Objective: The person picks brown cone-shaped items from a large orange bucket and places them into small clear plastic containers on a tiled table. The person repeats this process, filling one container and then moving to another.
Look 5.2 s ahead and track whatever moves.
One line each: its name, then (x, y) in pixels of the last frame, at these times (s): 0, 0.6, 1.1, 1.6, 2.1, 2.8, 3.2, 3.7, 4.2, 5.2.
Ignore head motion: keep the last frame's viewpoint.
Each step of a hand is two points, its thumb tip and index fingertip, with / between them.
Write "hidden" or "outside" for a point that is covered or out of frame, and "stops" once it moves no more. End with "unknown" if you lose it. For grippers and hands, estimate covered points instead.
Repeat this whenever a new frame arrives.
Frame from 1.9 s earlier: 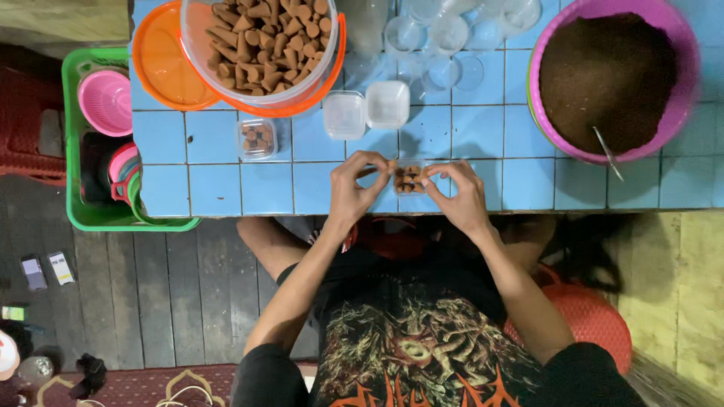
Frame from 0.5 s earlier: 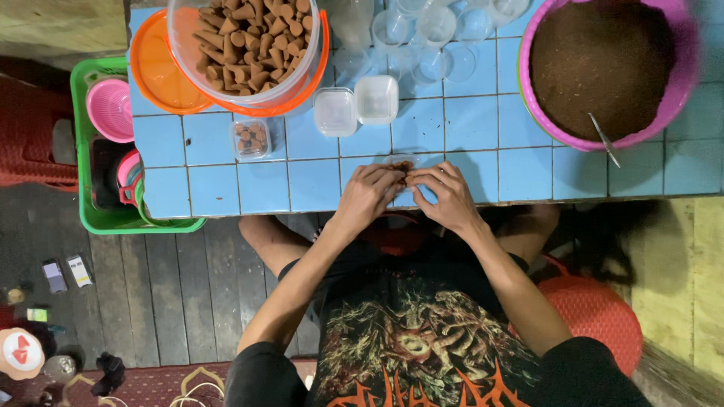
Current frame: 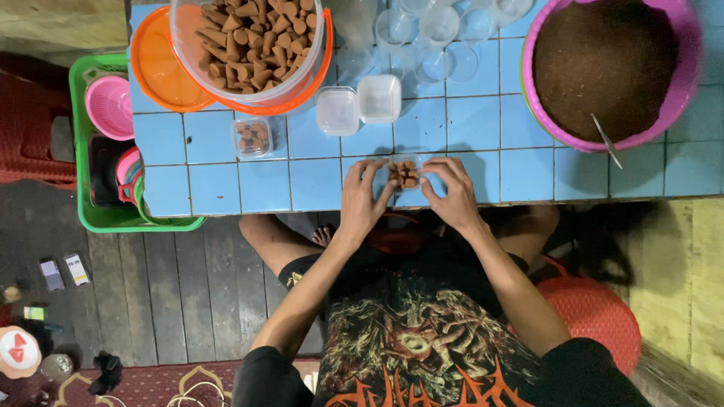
brown cone: hidden hidden hidden hidden hidden (306, 39) (388, 124) (401, 167) stops
brown cone: hidden hidden hidden hidden hidden hidden (306, 93) (386, 163) (389, 166) (396, 171)
left hand: (393, 181)/(389, 162) (383, 181)/(377, 160) (295, 139)/(284, 126) (180, 61)/(181, 57) (223, 45)/(191, 29) (220, 45)/(205, 38) (306, 99)/(292, 94) (387, 171)/(383, 160) (394, 175)/(391, 172) (392, 182)/(395, 176)
right hand: (423, 178)/(419, 171) (422, 174)/(423, 162) (370, 101)/(367, 91) (280, 22)/outside (284, 13)/outside (296, 40)/(296, 30) (386, 128)/(391, 119) (407, 174)/(406, 170) stops

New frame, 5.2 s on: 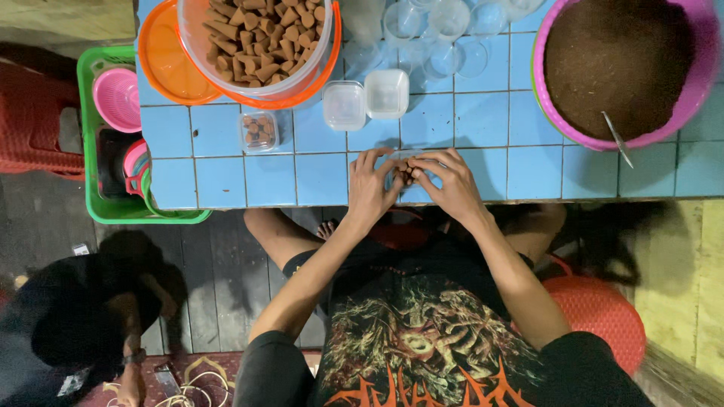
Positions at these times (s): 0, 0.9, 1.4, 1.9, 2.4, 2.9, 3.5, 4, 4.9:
brown cone: hidden hidden hidden hidden hidden hidden (303, 48) (400, 156) (414, 180)
brown cone: hidden hidden hidden hidden hidden hidden (230, 6) (330, 99) (402, 182)
left hand: (397, 177)/(401, 171) (402, 179)/(398, 157) (399, 170)/(390, 151) (308, 145)/(308, 141) (205, 75)/(208, 79) (227, 40)/outside (233, 11)/outside (336, 109)/(331, 96) (402, 193)/(400, 186)
right hand: (415, 169)/(410, 164) (425, 170)/(421, 164) (424, 170)/(418, 164) (383, 116)/(378, 104) (284, 42)/(283, 21) (294, 35)/(282, 26) (317, 53)/(312, 39) (405, 157)/(404, 145) (416, 186)/(416, 184)

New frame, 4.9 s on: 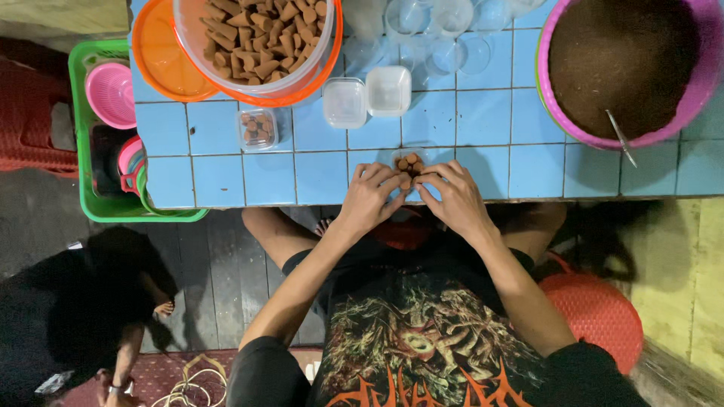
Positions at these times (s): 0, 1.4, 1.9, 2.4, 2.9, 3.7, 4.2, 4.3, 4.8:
left hand: (404, 193)/(402, 185) (403, 183)/(399, 181) (396, 180)/(397, 181) (395, 181)/(399, 174) (396, 181)/(398, 174) (398, 180)/(400, 174) (387, 170)/(390, 155) (387, 168)/(389, 152) (359, 166)/(368, 166)
right hand: (418, 185)/(419, 183) (417, 184)/(416, 183) (422, 174)/(422, 169) (424, 179)/(417, 173) (431, 175)/(425, 166) (428, 175)/(419, 167) (428, 172)/(426, 163) (428, 171)/(427, 163) (443, 164)/(441, 169)

